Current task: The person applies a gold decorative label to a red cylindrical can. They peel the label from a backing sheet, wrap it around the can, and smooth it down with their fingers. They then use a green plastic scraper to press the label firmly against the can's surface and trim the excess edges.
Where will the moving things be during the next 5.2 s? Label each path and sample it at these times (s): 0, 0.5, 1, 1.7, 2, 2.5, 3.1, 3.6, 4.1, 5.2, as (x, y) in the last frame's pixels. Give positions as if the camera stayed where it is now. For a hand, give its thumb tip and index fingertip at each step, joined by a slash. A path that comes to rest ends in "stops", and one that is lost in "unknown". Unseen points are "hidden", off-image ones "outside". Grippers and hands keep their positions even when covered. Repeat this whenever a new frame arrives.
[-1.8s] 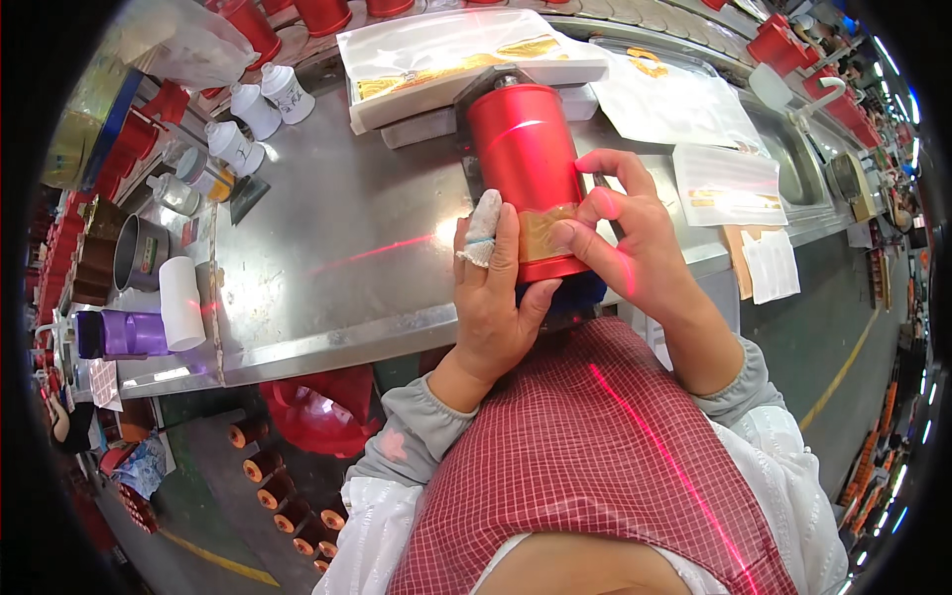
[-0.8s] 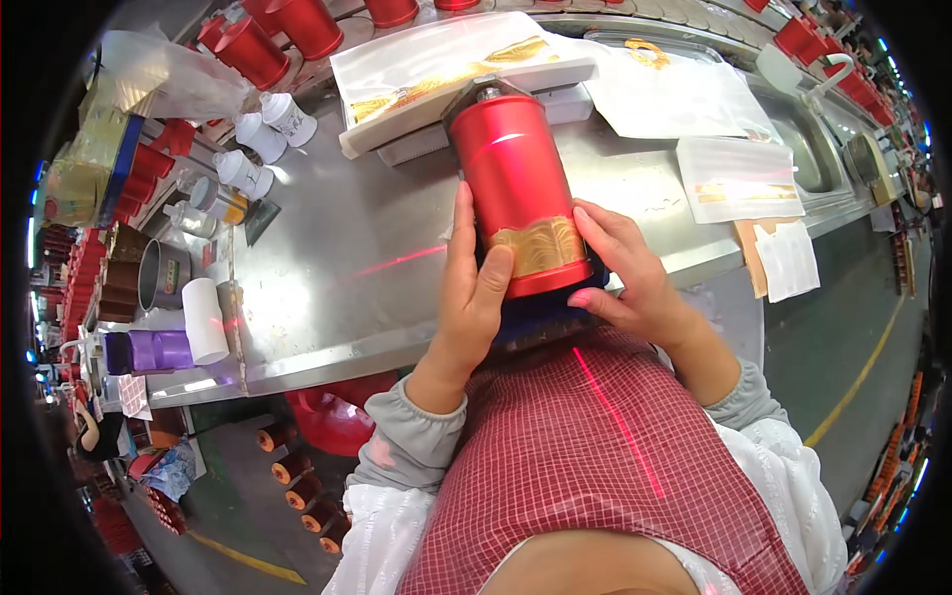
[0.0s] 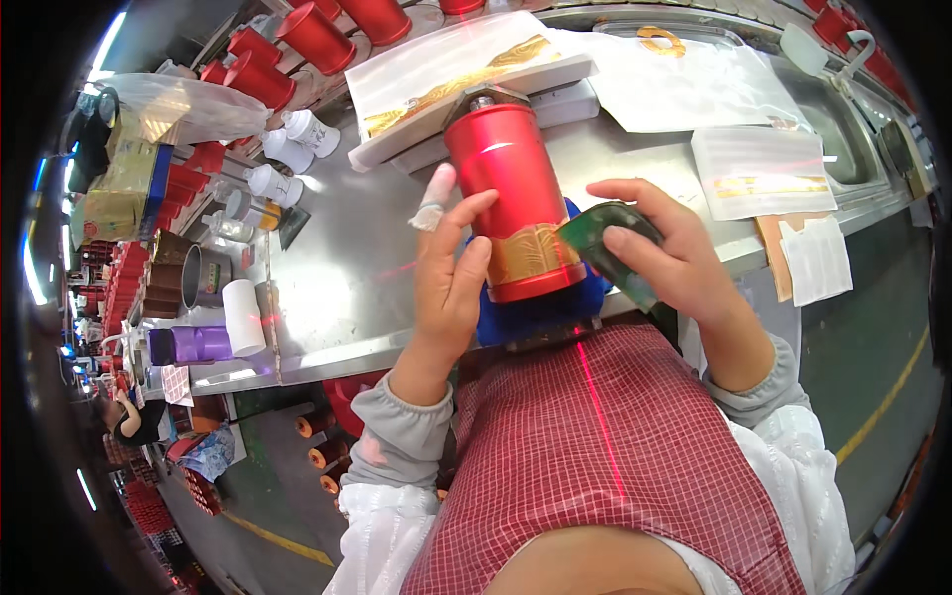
gold decorative label: (530, 253) (552, 247) (552, 259) (538, 251) (537, 254) (542, 250) (548, 245) stops
green plastic scraper: (610, 248) (594, 195) (602, 198) (615, 203) (568, 214) (599, 203) (586, 201) (597, 202) hidden (596, 197)
left hand: (481, 244)/(489, 198) (484, 256)/(503, 253) (490, 256)/(504, 249) (566, 297)/(471, 216) (556, 300)/(458, 220) (570, 288)/(477, 196) (567, 282)/(481, 186) (576, 281)/(484, 190) stops
right hand: (611, 237)/(591, 195) (583, 213)/(574, 153) (541, 235)/(546, 174) (613, 201)/(604, 156) (584, 225)/(575, 192) (607, 245)/(594, 231) (552, 248)/(583, 243) (565, 233)/(579, 239) (557, 253)/(588, 241) (560, 241)/(581, 245)

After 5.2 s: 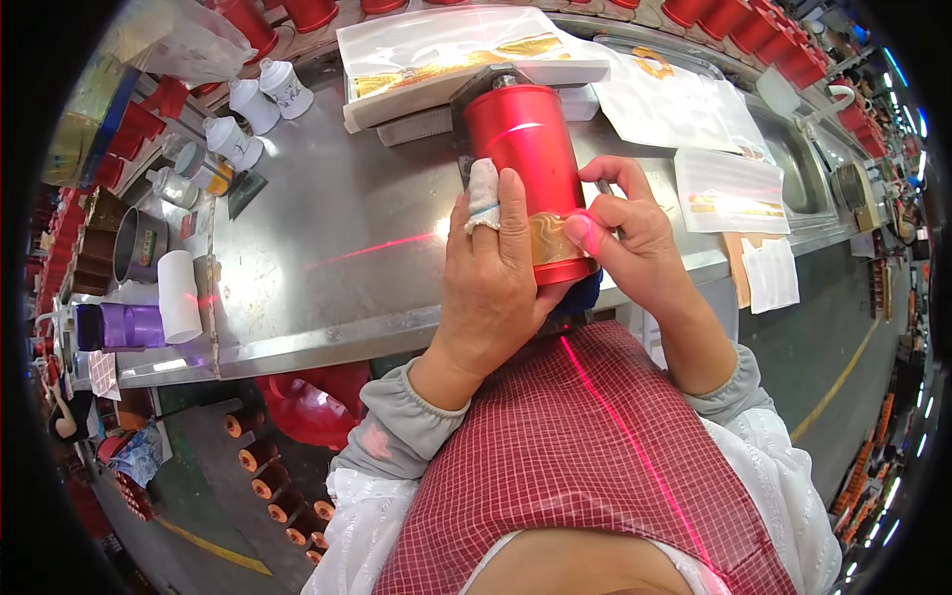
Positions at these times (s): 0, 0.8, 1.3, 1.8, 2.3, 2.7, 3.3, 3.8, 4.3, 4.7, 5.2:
gold decorative label: (553, 238) (553, 238) (534, 240) (535, 244) (530, 247) (537, 242) (526, 245) (548, 240) (545, 240) (550, 242) (554, 238)
green plastic scraper: (607, 193) hidden hidden (637, 233) (594, 234) (599, 236) (603, 242) (629, 205) (626, 200) (614, 179) (624, 179)
left hand: (574, 269)/(509, 169) (563, 296)/(553, 243) (532, 253)/(474, 176) (512, 227)/(467, 172) (528, 224)/(470, 168) (527, 221)/(467, 165) (500, 244)/(470, 178) (496, 284)/(472, 274) (440, 287)/(456, 269) (537, 293)/(491, 201) (498, 254)/(521, 155)
right hand: (566, 232)/(583, 238) (565, 287)/(576, 213) (564, 283)/(573, 212) (617, 247)/(613, 193) (597, 216)/(575, 183) (605, 215)/(586, 191) (604, 226)/(587, 194) (629, 202)/(618, 163) (628, 195)/(618, 164) (612, 179)/(599, 142) (624, 177)/(613, 140)

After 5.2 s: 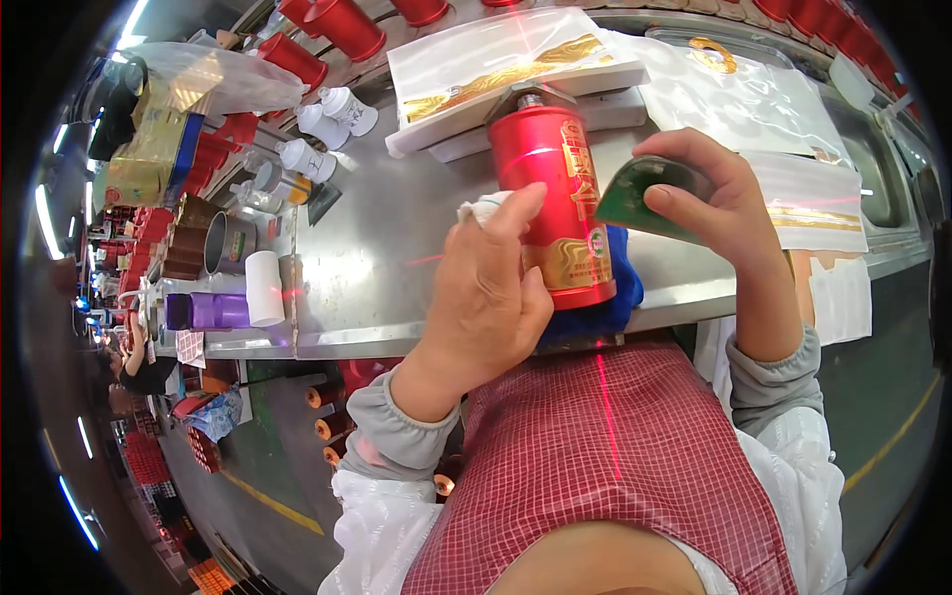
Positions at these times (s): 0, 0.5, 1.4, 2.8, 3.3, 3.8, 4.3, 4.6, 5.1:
red cylindrical can: (553, 201) (556, 201) (545, 238) (528, 204) (528, 202) (553, 238) (550, 206) stops
green plastic scraper: (650, 198) (645, 199) (519, 203) (570, 189) (573, 189) (543, 203) (652, 173) (633, 217) hidden
left hand: (521, 275)/(526, 185) (522, 275)/(541, 193) (490, 281)/(464, 213) (514, 264)/(520, 237) (513, 268)/(520, 243) (522, 276)/(513, 251) (530, 260)/(520, 266) (520, 258)/(514, 269) (561, 299)/(533, 247)
right hand: (648, 197)/(638, 155) (647, 200)/(635, 159) (535, 204)/(515, 188) (583, 197)/(551, 166) (582, 195)/(552, 168) (544, 208)/(514, 180) (659, 172)/(632, 128) (614, 281)/(602, 226) (600, 306)/(583, 247)

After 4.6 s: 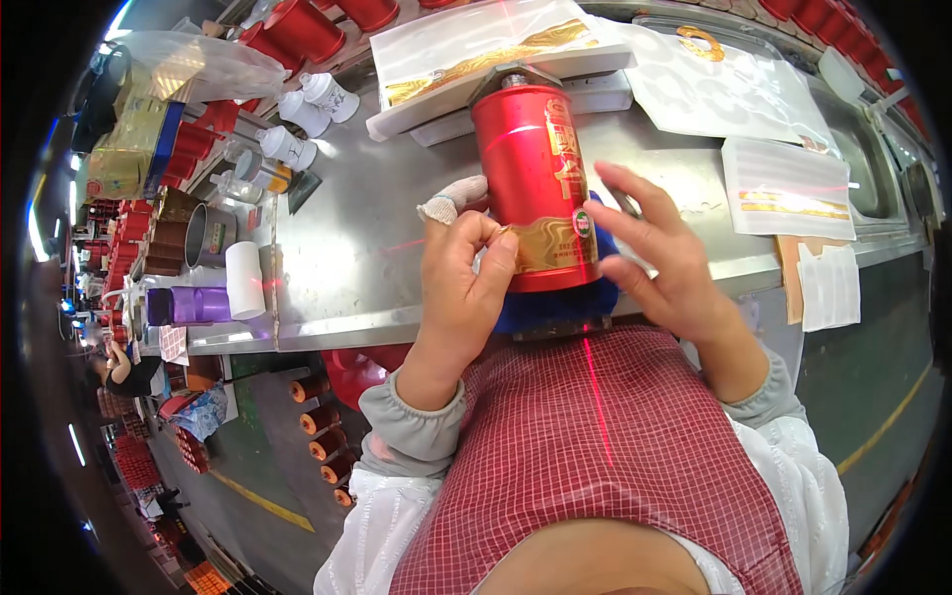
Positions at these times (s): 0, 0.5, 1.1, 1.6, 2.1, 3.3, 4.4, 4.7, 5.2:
gold decorative label: (547, 244) (552, 244) (549, 243) (550, 241) (583, 234) (566, 242) (548, 244) (545, 240) (563, 244)
left hand: (505, 241)/(499, 252) (548, 281)/(519, 227) (567, 298)/(522, 238) (528, 298)/(521, 275) (530, 291)/(470, 221) (585, 302)/(535, 214) (546, 306)/(505, 248) (570, 309)/(563, 274) (561, 294)/(536, 232)
right hand: (602, 263)/(590, 206) (587, 290)/(570, 228) (593, 280)/(573, 221) (592, 274)/(578, 220) (604, 272)/(599, 211) (595, 274)/(590, 213) stops

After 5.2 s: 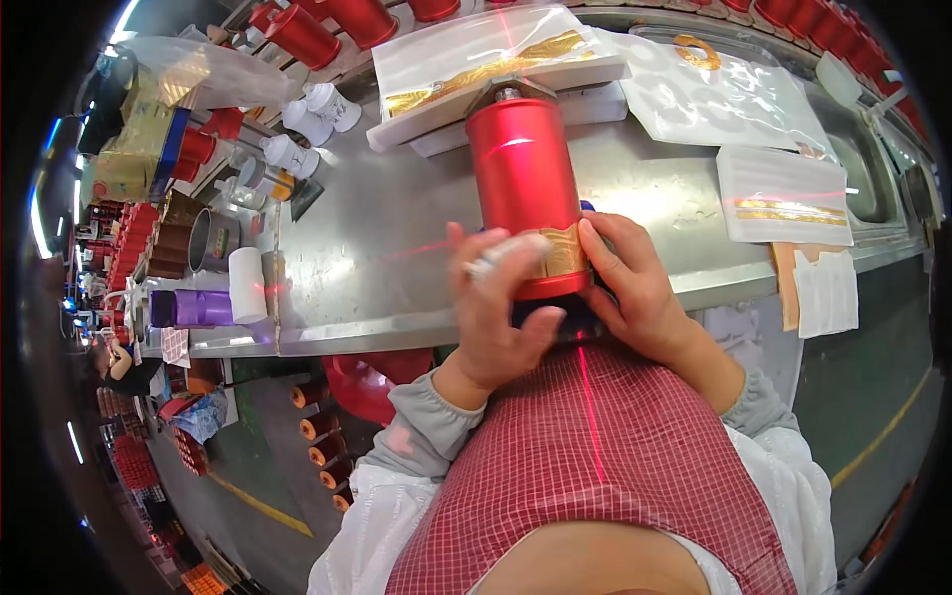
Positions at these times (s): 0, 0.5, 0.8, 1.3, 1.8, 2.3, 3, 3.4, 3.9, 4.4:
gold decorative label: (553, 253) (543, 254) (541, 255) (525, 256) (530, 255) (551, 256) (533, 254) stops
green plastic scraper: hidden (641, 227) (582, 197) (581, 225) (593, 235) (601, 239) (617, 240) (541, 294) (599, 208) (556, 296)
left hand: (554, 302)/(529, 241) (545, 301)/(504, 227) (531, 291)/(500, 225) (525, 248)/(501, 200) (536, 282)/(505, 214) (563, 298)/(535, 233) (555, 295)/(547, 239) (553, 299)/(498, 230) (539, 305)/(560, 293) (564, 294)/(495, 217)
right hand: (585, 286)/(579, 225) (623, 245)/(614, 190) (588, 192)/(574, 161) (580, 216)/(567, 189) (592, 225)/(577, 200) (602, 226)/(586, 200) (622, 226)/(608, 203) (579, 289)/(558, 268) (594, 190)/(588, 168) (572, 247)/(570, 226)

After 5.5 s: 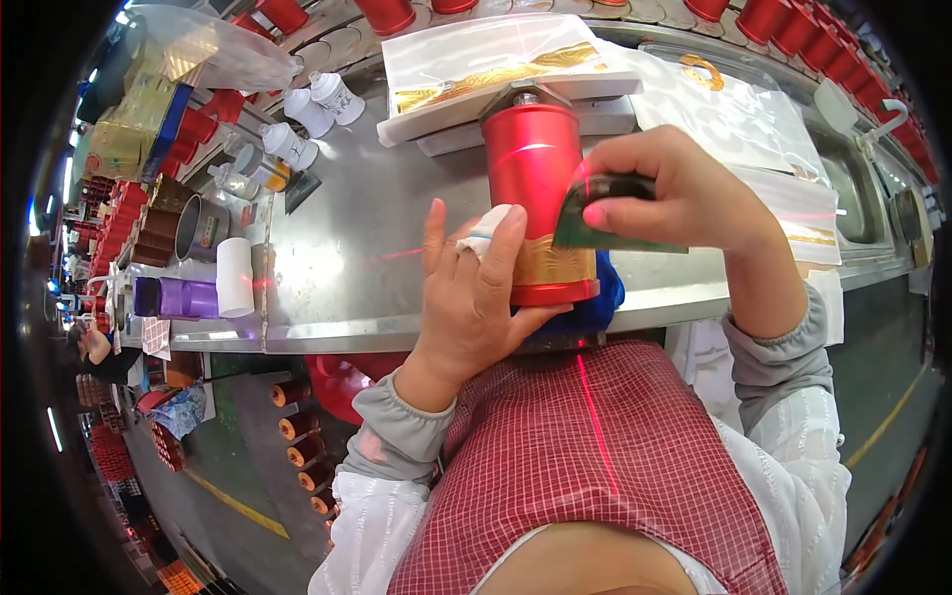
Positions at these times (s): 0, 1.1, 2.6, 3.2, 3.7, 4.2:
green plastic scraper: (607, 213) (615, 211) (610, 187) (581, 191) (605, 242) (601, 209)
left hand: (563, 307)/(517, 209) (540, 246)/(549, 166) (517, 248)/(504, 193) (516, 256)/(504, 207) (557, 293)/(515, 223) (534, 277)/(524, 274)
right hand: (598, 208)/(589, 192) (606, 206)/(597, 191) (593, 195)/(581, 180) (583, 200)/(579, 184) (589, 240)/(578, 223) (616, 247)/(589, 206)

